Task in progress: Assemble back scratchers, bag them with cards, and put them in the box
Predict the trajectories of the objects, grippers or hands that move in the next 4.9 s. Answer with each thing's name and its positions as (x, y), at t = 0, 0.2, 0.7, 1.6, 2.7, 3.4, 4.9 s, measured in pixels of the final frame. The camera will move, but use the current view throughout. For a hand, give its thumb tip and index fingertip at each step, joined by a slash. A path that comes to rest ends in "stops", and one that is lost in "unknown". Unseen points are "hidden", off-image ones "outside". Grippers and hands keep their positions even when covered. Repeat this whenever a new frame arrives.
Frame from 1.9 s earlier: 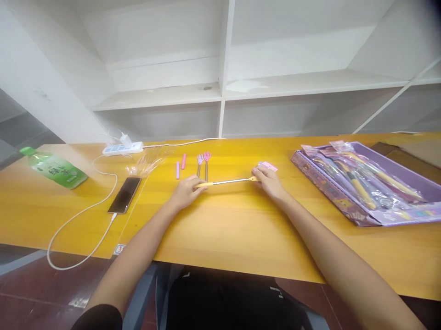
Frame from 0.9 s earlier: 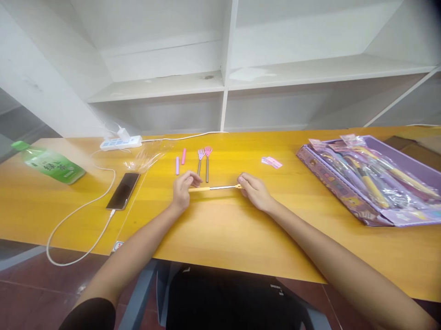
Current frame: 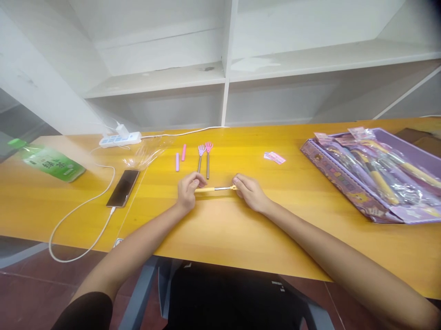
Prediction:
yellow telescopic back scratcher: (216, 189) (216, 189) (219, 187) (222, 179) (243, 194) (226, 190) (245, 208)
left hand: (198, 179)/(205, 184) (199, 180)/(205, 184) (214, 188)/(214, 184) (219, 184)/(209, 186) (155, 192)/(150, 192) (211, 193)/(209, 189) (151, 196)/(150, 200)
right hand: (233, 177)/(239, 189) (232, 179)/(239, 190) (231, 177)/(237, 187) (237, 172)/(234, 177) (357, 201)/(352, 200) (260, 187)/(258, 187) (356, 219)/(356, 219)

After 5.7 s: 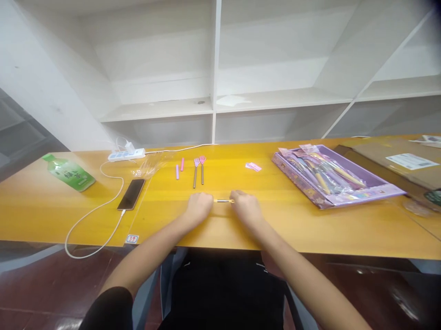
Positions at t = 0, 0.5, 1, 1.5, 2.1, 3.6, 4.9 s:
yellow telescopic back scratcher: (219, 201) (219, 208) (218, 206) (234, 213) (235, 202) (236, 195) (234, 195)
clear plastic bag: hidden hidden hidden hidden hidden (152, 164) (177, 167)
left hand: (202, 201)/(203, 204) (221, 211)/(215, 209) (192, 207)/(188, 208) (161, 207)/(154, 209) (168, 203)/(166, 206) (146, 180)/(150, 176) (167, 184)/(167, 183)
right hand: (244, 199)/(240, 199) (229, 208)/(229, 208) (256, 208)/(254, 208) (320, 218)/(320, 216) (318, 203)/(307, 197) (237, 177)/(237, 184) (236, 179)/(235, 186)

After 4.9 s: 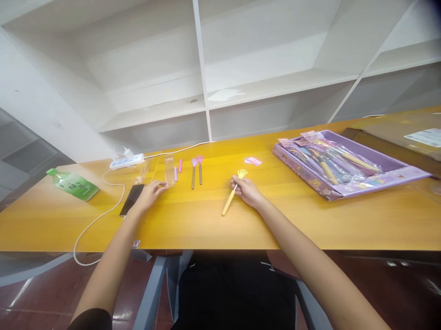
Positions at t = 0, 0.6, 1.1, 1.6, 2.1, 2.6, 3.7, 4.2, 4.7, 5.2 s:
yellow telescopic back scratcher: (233, 192) (233, 192) (234, 194) (234, 194) (236, 195) (240, 197) (241, 189) (238, 202) (239, 209) (241, 212)
clear plastic bag: (150, 171) (150, 171) (150, 171) (152, 167) (142, 155) (213, 172) (210, 175) (211, 179) (213, 181) (214, 182)
left hand: (165, 187)/(167, 186) (163, 185)/(162, 184) (174, 176)/(165, 177) (160, 169)/(156, 171) (161, 162)/(150, 162) (222, 189)/(219, 181) (222, 192)/(221, 194) (223, 195)/(224, 198) (224, 198)/(226, 199) (226, 196)/(228, 197)
right hand: (232, 176)/(233, 183) (232, 176)/(233, 183) (230, 177)/(233, 184) (230, 177)/(232, 183) (231, 177)/(232, 181) (231, 176)/(228, 181) (237, 186)/(239, 193) (239, 203)/(235, 199) (240, 210)/(235, 206) (239, 208)/(237, 210)

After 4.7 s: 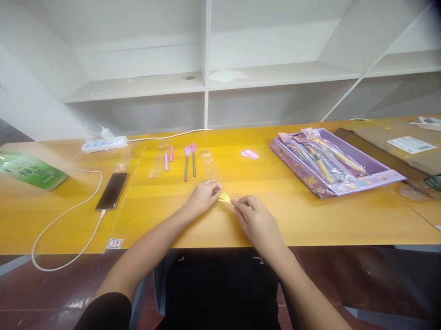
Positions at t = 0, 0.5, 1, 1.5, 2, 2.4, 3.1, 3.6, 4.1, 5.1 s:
yellow telescopic back scratcher: (236, 205) (236, 207) (236, 207) (237, 208) (239, 213) (243, 211) (231, 205) (235, 204) (235, 203) (237, 206)
clear plastic bag: (210, 174) (212, 176) (210, 177) (209, 178) (210, 188) (199, 190) (197, 190) (201, 193) (203, 192) (206, 195)
left hand: (218, 191)/(220, 192) (221, 191)/(223, 192) (222, 193)/(223, 193) (223, 197)/(224, 194) (216, 206)/(223, 188) (220, 210)/(222, 198) (225, 209)/(225, 200) (229, 211)/(231, 203) (237, 210)/(230, 205) (235, 220)/(234, 210)
right hand: (237, 207)/(230, 201) (235, 203)/(232, 205) (236, 203)/(233, 207) (236, 204)/(233, 207) (246, 218)/(247, 212) (263, 219)/(259, 217) (248, 211)/(243, 209) (254, 210)/(250, 208) (253, 211)/(249, 209) (255, 213)/(251, 213)

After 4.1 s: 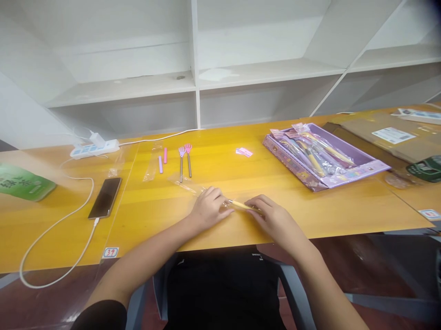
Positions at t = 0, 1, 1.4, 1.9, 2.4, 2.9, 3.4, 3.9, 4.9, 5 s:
yellow telescopic back scratcher: (232, 203) (234, 206) (235, 205) (233, 207) (230, 207) (227, 206) (227, 206) (215, 212) stops
clear plastic bag: (200, 193) (202, 196) (203, 196) (204, 198) (207, 201) (204, 202) (204, 203) (206, 210) stops
left hand: (234, 209)/(227, 204) (233, 219)/(232, 209) (236, 218)/(232, 219) (215, 209)/(220, 197) (222, 210)/(226, 202) (224, 212)/(224, 210) (226, 211)/(227, 211) (233, 220)/(235, 222) (234, 223)/(230, 207) (229, 221)/(226, 204)
right hand: (250, 209)/(246, 208) (252, 211)/(248, 211) (251, 212)/(247, 211) (257, 216)/(247, 211) (252, 214)/(244, 213) (250, 213)/(248, 212) (255, 217)/(253, 215) (247, 214)/(244, 219) (248, 210)/(248, 210) (247, 213)/(248, 210)

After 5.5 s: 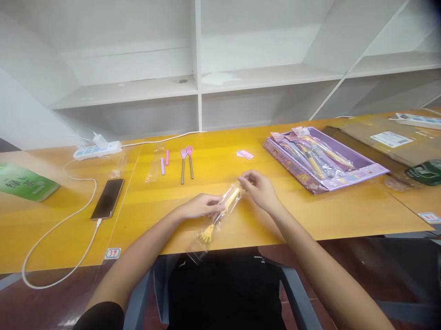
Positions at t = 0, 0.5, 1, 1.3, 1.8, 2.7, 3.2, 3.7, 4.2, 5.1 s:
yellow telescopic back scratcher: (222, 211) (217, 206) (214, 209) (215, 209) (215, 210) (216, 212) (209, 182) (221, 168) (214, 215) (217, 225)
clear plastic bag: (218, 218) (218, 213) (216, 218) (217, 218) (217, 218) (217, 218) (211, 185) (224, 168) (216, 210) (219, 220)
left hand: (226, 208)/(220, 212) (216, 185)/(215, 187) (210, 178)/(209, 178) (209, 179)/(209, 177) (207, 180)/(210, 181) (213, 184)/(202, 181) (191, 168)/(180, 171) (200, 181)/(200, 176) (209, 179)/(203, 167) (210, 182)/(211, 178)
right hand: (237, 177)/(240, 181) (215, 175)/(215, 174) (214, 179)/(214, 178) (214, 178)/(214, 177) (214, 178)/(215, 180) (210, 181)/(209, 177) (218, 184)/(213, 183) (243, 155)/(245, 153) (209, 183)/(207, 176) (208, 193)/(205, 181)

